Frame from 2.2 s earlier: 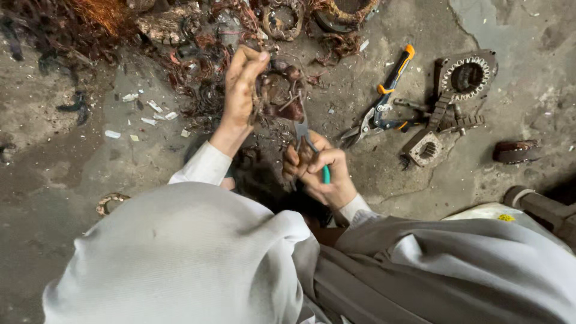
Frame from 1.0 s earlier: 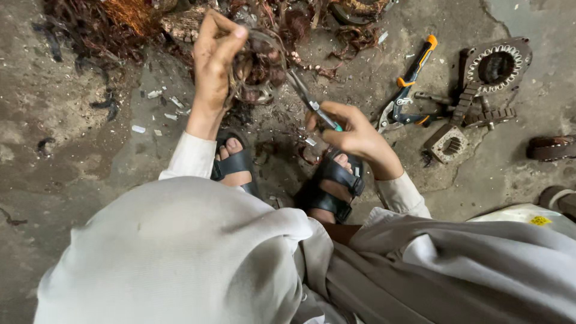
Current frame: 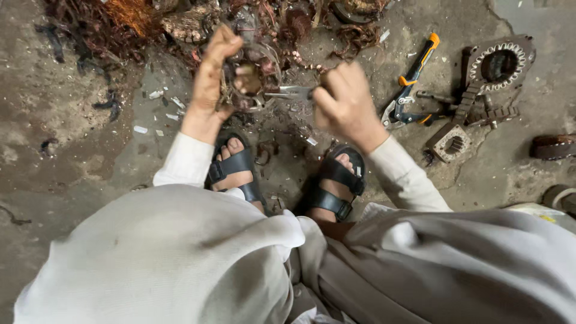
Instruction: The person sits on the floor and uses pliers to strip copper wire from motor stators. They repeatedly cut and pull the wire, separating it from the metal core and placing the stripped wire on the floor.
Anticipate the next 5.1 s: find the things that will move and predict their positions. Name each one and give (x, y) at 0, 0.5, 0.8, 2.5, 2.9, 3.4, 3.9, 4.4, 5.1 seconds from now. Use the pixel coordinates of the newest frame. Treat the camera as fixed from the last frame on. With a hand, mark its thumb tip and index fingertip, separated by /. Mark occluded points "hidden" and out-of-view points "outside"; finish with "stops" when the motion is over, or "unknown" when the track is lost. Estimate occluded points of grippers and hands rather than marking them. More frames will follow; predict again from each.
green-handled needle-nose pliers: (301, 93) (294, 136) (285, 93) (296, 86) (262, 111) (332, 121) (325, 122) (289, 127) (288, 128)
thin metal stator ring: (249, 76) (257, 92) (246, 60) hidden hidden hidden hidden hidden hidden
thick stator with dark copper windings: hidden hidden hidden hidden (270, 20) (244, 44) (266, 60) (260, 51) (272, 62)
left hand: (235, 52)/(231, 53) (248, 73)/(242, 66) (243, 35)/(233, 30) unknown
right hand: (317, 102)/(321, 101) (315, 169)/(300, 166) (301, 120)/(304, 116) (300, 111)/(310, 92) (284, 129)/(268, 107) (322, 137)/(319, 117) (313, 140)/(321, 137) (300, 158)/(282, 149) (305, 160)/(278, 139)

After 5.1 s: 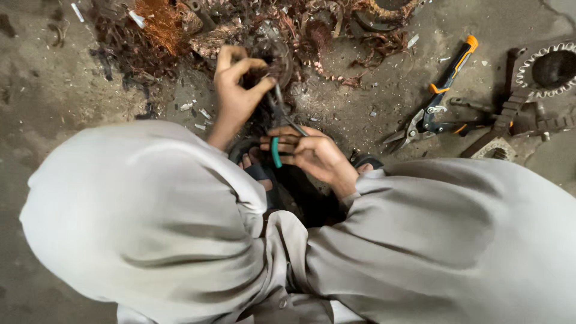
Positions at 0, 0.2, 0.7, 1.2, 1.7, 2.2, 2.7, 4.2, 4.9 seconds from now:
green-handled needle-nose pliers: (280, 120) (292, 102) (302, 60) (286, 93) (350, 64) (336, 85) (326, 125) stops
thick stator with dark copper windings: (267, 65) (271, 52) (276, 41) (278, 59) (280, 66) (287, 91) (282, 89) (267, 82) (271, 77)
left hand: (269, 79)/(262, 69) (283, 76)/(278, 64) (266, 40)/(280, 6) (263, 56)/(283, 36) (293, 85)/(282, 38) (274, 97)/(310, 82) (285, 98)/(274, 67) (283, 84)/(270, 64) (270, 85)/(246, 70)
right hand: (295, 148)/(272, 130) (301, 123)/(285, 111) (314, 66)/(311, 42) (289, 99)/(287, 87) (347, 98)/(348, 81) (348, 106)/(329, 97) (335, 145)/(331, 140) (333, 133)/(342, 143) (323, 127)/(340, 135)

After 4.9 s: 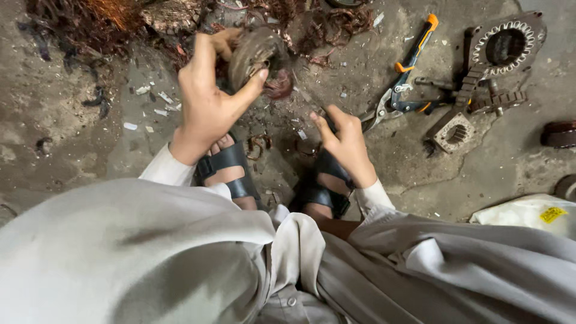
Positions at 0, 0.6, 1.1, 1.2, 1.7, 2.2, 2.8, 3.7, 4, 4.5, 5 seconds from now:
green-handled needle-nose pliers: (320, 112) (315, 107) (307, 105) (301, 113) (316, 123) (311, 115) (309, 103) (326, 134) (325, 104) (310, 109) (314, 118)
thick stator with dark copper windings: (258, 61) (245, 78) (250, 84) (251, 91) (271, 90) (272, 77) (255, 82) (278, 94) (291, 73) (257, 78) (274, 94)
left hand: (258, 70)/(228, 52) (251, 84)/(236, 55) (255, 89)/(248, 61) (258, 83)/(253, 55) (284, 62)/(282, 35) (269, 62)/(269, 46) (264, 85)/(259, 69) (286, 66)/(291, 66) (275, 61)/(281, 51) (238, 70)/(241, 46) (274, 62)/(270, 52)
right hand: (313, 115)/(331, 124) (309, 113)/(321, 115) (308, 122)/(311, 115) (303, 123)/(307, 117) (311, 120)/(317, 119) (307, 114)/(314, 115) (313, 116)/(319, 112) (326, 130)/(329, 127) (318, 104)/(322, 111) (310, 115)/(323, 118) (310, 117)/(312, 109)

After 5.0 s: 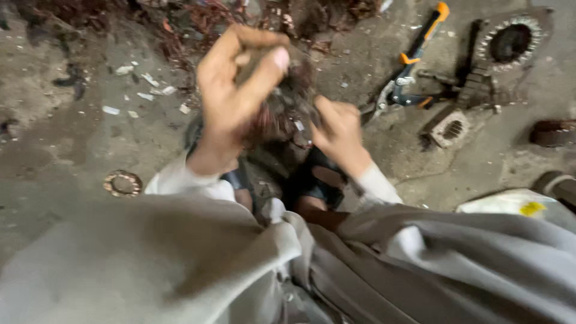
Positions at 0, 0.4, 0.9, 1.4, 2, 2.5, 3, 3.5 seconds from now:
green-handled needle-nose pliers: (313, 113) (325, 136) (309, 108) (307, 93) (317, 123) (308, 114) (336, 90) (314, 83)
thick stator with dark copper windings: (275, 88) (285, 96) (272, 64) (265, 77) (287, 99) (269, 68) (254, 62) (265, 57)
left hand: (276, 56)/(272, 45) (269, 61)/(281, 61) (230, 55)/(250, 52) (233, 42)/(251, 48) (269, 40)/(279, 49) (252, 32)/(270, 17) (240, 24)/outside (257, 50)/(258, 39)
right hand: (309, 112)/(311, 104) (319, 129)/(322, 126) (306, 120)/(310, 122) (315, 110)/(314, 98) (314, 117)/(314, 106) (304, 116)/(310, 115) (329, 97)/(339, 102) (321, 100)/(323, 93)

